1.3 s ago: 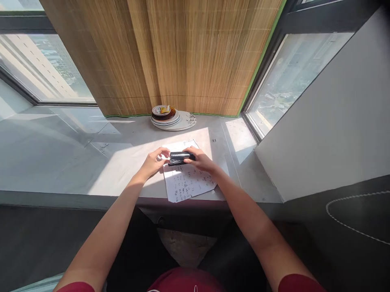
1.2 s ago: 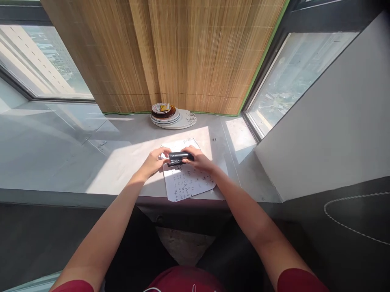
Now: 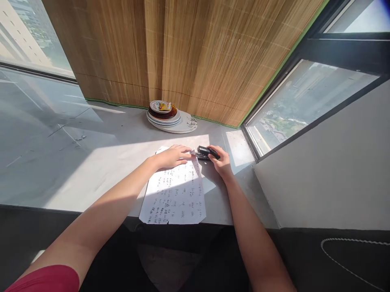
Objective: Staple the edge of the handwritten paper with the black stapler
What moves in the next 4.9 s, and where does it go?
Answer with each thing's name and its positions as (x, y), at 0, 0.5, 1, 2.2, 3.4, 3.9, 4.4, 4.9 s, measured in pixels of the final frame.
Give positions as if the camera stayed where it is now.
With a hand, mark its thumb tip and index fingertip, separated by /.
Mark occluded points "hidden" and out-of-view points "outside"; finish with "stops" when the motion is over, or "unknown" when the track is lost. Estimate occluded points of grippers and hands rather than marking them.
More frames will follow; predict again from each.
black stapler: (207, 153) (209, 153) (201, 153) (200, 154) (192, 170) (185, 167) stops
handwritten white paper: (175, 187) (176, 190) (181, 190) (181, 190) (181, 190) (195, 193) (192, 187) (130, 187)
left hand: (186, 162)/(194, 160) (189, 164)/(201, 162) (192, 167)/(197, 165) (193, 165)/(199, 164) (169, 135)/(168, 143) (155, 145)/(159, 150) (113, 165)/(120, 153) (83, 171)/(96, 156)
right hand: (209, 154)/(207, 149) (210, 155)/(208, 150) (205, 153)/(197, 148) (207, 156)/(196, 149) (195, 175)/(193, 162) (218, 158)/(212, 158) (200, 153)/(202, 146) (138, 145)/(144, 135)

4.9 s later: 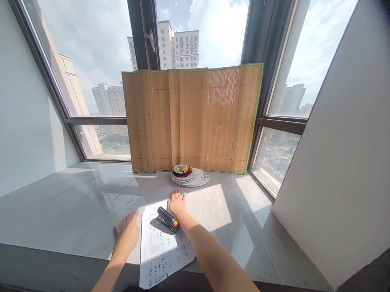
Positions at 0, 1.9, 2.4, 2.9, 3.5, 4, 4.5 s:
black stapler: (168, 219) (168, 219) (168, 219) (168, 219) (207, 215) (207, 216) (200, 216)
handwritten white paper: (165, 242) (205, 231) (204, 230) (206, 235) stops
left hand: (132, 227)/(140, 213) (181, 205)/(187, 199) (180, 203)/(185, 198) (156, 204)/(154, 197) (192, 217)/(198, 208) (187, 212)/(192, 208) (180, 210)/(185, 200)

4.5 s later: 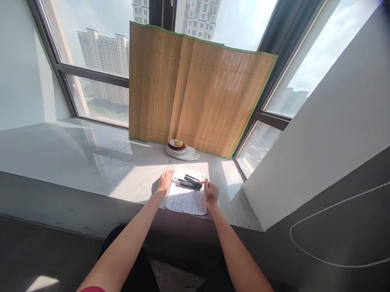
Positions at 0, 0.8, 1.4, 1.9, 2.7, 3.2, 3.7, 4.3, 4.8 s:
black stapler: (185, 181) (175, 178) (188, 183) stops
small strip of staples: hidden hidden (166, 177) (176, 174) hidden hidden hidden (178, 177) (178, 178)
left hand: (170, 173)/(175, 168) (156, 172)/(165, 166) (160, 168)/(170, 163) (163, 169)/(169, 168) (171, 167)/(169, 165) (172, 165)/(171, 164) (175, 171)/(174, 173) (177, 176)/(180, 174) (177, 177)/(178, 177)

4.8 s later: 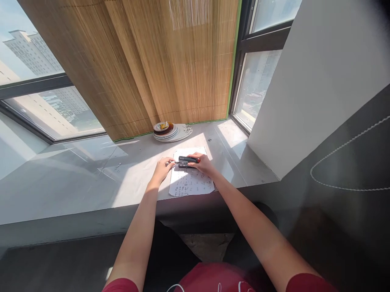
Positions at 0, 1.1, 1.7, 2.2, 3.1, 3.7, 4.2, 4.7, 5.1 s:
black stapler: (188, 161) (184, 167) (222, 154) (218, 153) (220, 151) (214, 151) (213, 151) (213, 152) (222, 145)
left hand: (174, 163)/(176, 162) (179, 168)/(180, 162) (186, 160)/(187, 159) (204, 167)/(208, 159) (208, 170)/(213, 160) (210, 168)/(212, 160) (212, 170)/(215, 160) (212, 169)/(215, 160) (208, 165)/(210, 158)
right hand: (188, 163)/(186, 159) (186, 167)/(181, 164) (223, 152)/(220, 149) (218, 152)/(214, 148) (221, 151)/(217, 147) (216, 152)/(209, 146) (218, 153)/(208, 148) (218, 156)/(208, 151) (222, 148)/(221, 140)

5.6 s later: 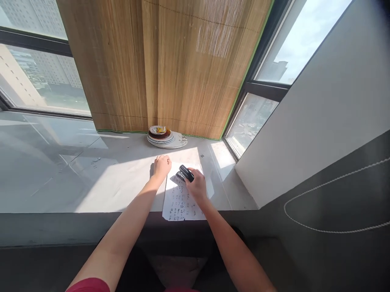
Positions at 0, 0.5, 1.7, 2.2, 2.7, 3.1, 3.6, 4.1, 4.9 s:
black stapler: (186, 174) (205, 180) (205, 180) (205, 180) (180, 173) (183, 173) (182, 175) (176, 171) (177, 178)
handwritten white paper: (184, 191) (202, 194) (146, 194) (179, 189) stops
left hand: (168, 161)/(171, 164) (109, 167)/(111, 164) (110, 168)/(112, 164) (143, 172)/(150, 169) (164, 176)/(169, 173) (165, 177)/(169, 174) (164, 179)/(167, 171) (137, 163)/(149, 160) (134, 163)/(151, 159)
right hand: (188, 177)/(187, 170) (215, 168)/(211, 171) (154, 160)/(148, 156) (185, 160)/(179, 157) (183, 177)/(181, 173) (195, 170)/(192, 174) (197, 169)/(198, 179) (174, 173)/(176, 172) (176, 178)/(179, 177)

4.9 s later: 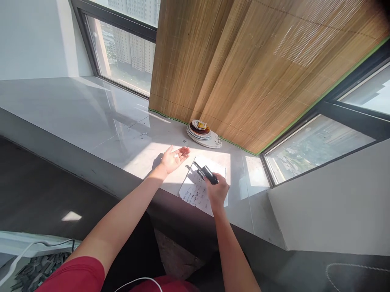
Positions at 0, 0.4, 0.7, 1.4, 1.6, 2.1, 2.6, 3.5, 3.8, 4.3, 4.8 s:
black stapler: (207, 174) (210, 178) (210, 178) (210, 178) (210, 178) (210, 178) (210, 178) (213, 172) (213, 172) (216, 172) (211, 175)
small strip of staples: (177, 159) (179, 159) hidden hidden hidden hidden hidden (203, 166) (203, 166) (202, 165) hidden
left hand: (174, 146)/(187, 148) (182, 148)/(192, 151) (178, 145)/(191, 150) (173, 146)/(175, 146) (185, 150)/(185, 153) (182, 148)/(187, 147) (197, 154)/(198, 157) (202, 167)/(202, 167) (202, 168)/(202, 167) (200, 167)/(200, 165) (206, 175)/(208, 169)
right hand: (206, 175)/(209, 174) (180, 162)/(180, 161) (179, 161)/(177, 162) (240, 168)/(237, 166) (238, 171)/(235, 169) (234, 173)/(233, 173) (221, 177)/(220, 170) (213, 175)/(211, 168) (213, 175)/(211, 167) (216, 174)/(214, 167) (213, 177)/(208, 169)

